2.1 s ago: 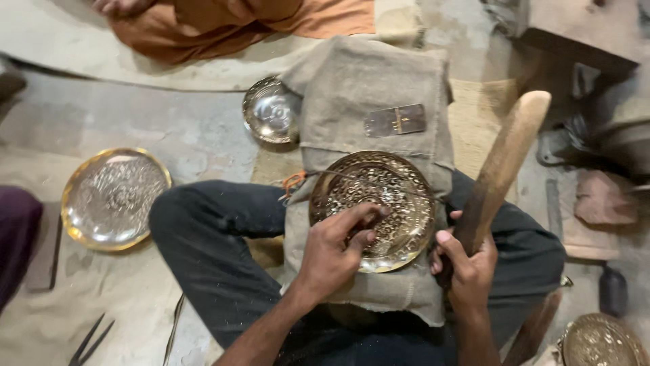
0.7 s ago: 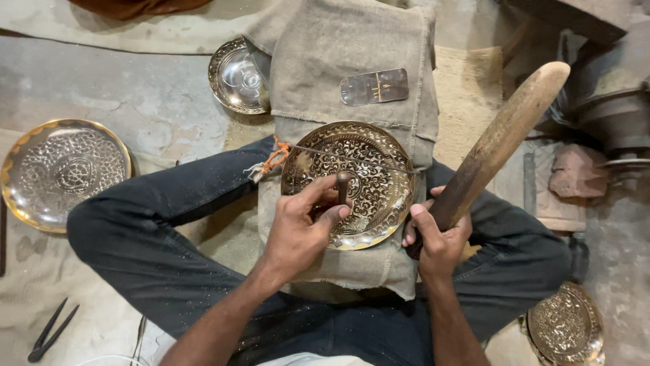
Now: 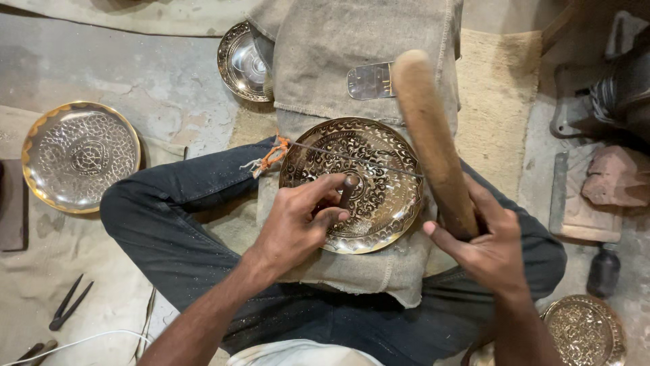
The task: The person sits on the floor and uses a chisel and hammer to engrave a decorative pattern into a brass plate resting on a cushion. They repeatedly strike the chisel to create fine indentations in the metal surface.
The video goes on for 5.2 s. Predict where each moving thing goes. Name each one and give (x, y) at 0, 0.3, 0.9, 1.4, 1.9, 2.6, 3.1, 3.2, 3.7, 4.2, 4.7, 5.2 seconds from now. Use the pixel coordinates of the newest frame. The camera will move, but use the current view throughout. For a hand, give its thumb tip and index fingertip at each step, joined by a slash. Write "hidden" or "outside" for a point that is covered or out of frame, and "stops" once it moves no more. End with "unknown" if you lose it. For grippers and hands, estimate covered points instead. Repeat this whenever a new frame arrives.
long wooden mallet stick: (437, 150) (410, 164) (395, 156) (390, 157) (418, 115) (429, 124) (390, 180) (407, 153) (392, 184) (389, 187) (394, 121) (386, 131)
left hand: (345, 215)/(349, 180) (342, 209)/(353, 175) (344, 210)/(348, 176) (341, 212)/(351, 175) (342, 210)/(357, 177) (342, 211)/(356, 174) (348, 214)/(355, 189) (344, 213)/(360, 179) (346, 213)/(357, 186) (330, 213)/(355, 191) stops
right hand: (430, 226)/(453, 175) (455, 224)/(464, 171) (430, 217)/(420, 169) (434, 218)/(435, 165) (441, 219)/(436, 181) (445, 219)/(453, 169) (439, 234)/(440, 186) (441, 232)/(445, 183) (440, 237)/(440, 191) (437, 244)/(438, 198) (447, 192)/(453, 135) (437, 207)/(436, 153)

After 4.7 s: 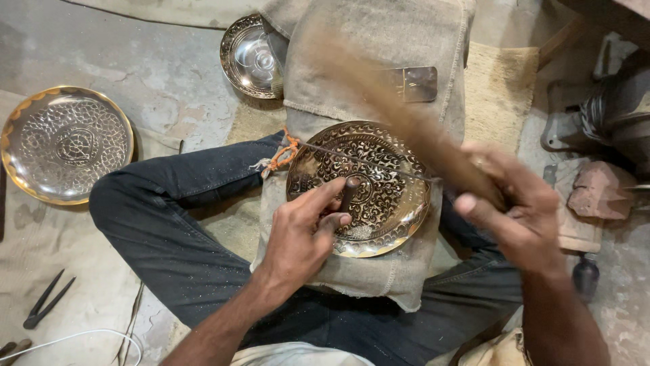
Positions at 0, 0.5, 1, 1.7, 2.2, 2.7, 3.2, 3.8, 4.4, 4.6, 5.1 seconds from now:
long wooden mallet stick: (408, 127) (398, 137) (381, 183) (472, 129) (429, 168) (412, 176) (428, 170) (422, 180) (443, 156) (447, 127) (444, 100)
small metal chisel: (347, 196) (349, 196) (345, 200) (330, 179) (378, 186) (375, 189) (381, 187) (378, 187) (339, 145) (337, 163) (357, 183)
left hand: (337, 214)/(346, 180) (339, 214)/(345, 184) (341, 212)/(350, 189) (340, 203)/(343, 170) (363, 194)/(391, 169) (360, 187)/(389, 169) (352, 184)/(394, 170) (357, 190)/(391, 174) (341, 168)/(350, 126) (338, 182)/(350, 143) (359, 203)/(365, 165)
right hand: (458, 200)/(467, 144) (446, 215)/(447, 162) (443, 230)/(438, 181) (455, 229)/(475, 201) (448, 238)/(476, 197) (447, 237)/(471, 194) (456, 237)/(478, 200) (452, 247)/(479, 204) (416, 237)/(438, 226) (419, 213)/(444, 204) (441, 194)/(471, 163)

